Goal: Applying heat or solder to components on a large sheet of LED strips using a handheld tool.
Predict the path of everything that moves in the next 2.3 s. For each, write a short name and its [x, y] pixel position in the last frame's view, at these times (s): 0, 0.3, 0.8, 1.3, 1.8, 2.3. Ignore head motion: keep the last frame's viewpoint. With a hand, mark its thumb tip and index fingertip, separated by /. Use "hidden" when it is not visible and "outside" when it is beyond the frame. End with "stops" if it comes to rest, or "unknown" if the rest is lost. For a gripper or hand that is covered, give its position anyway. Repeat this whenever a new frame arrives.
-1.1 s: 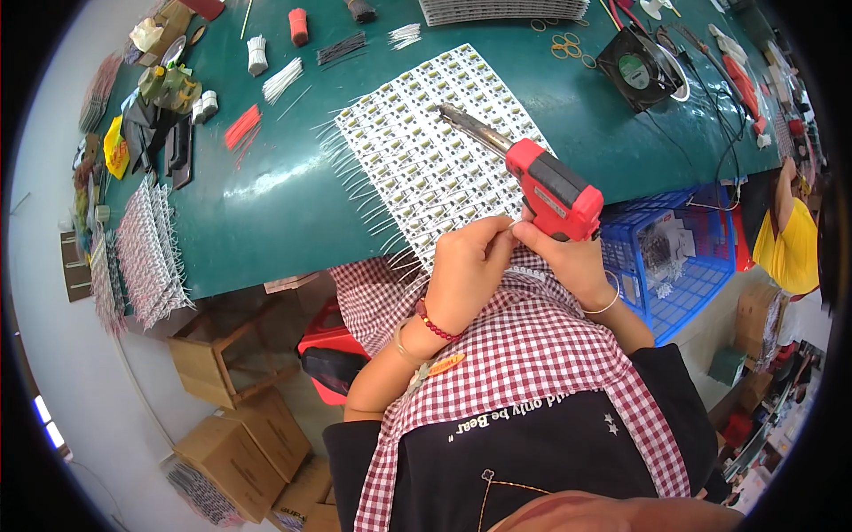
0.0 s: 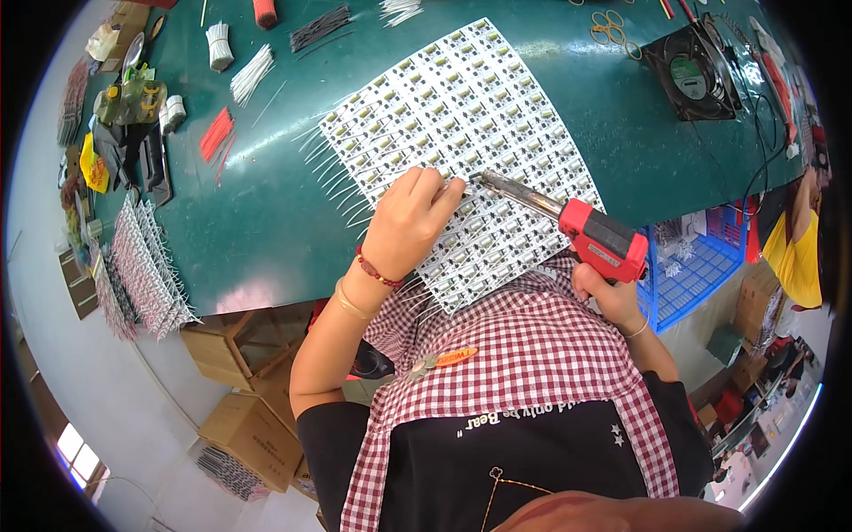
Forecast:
red and black soldering gun: [586, 227] [588, 229] [588, 235] [598, 238] [584, 245] [601, 236]
right hand: [575, 269]/[569, 249] [574, 276]/[572, 260] [571, 281]/[572, 263] [578, 285]/[577, 271] [568, 285]/[570, 270] [581, 286]/[579, 277]

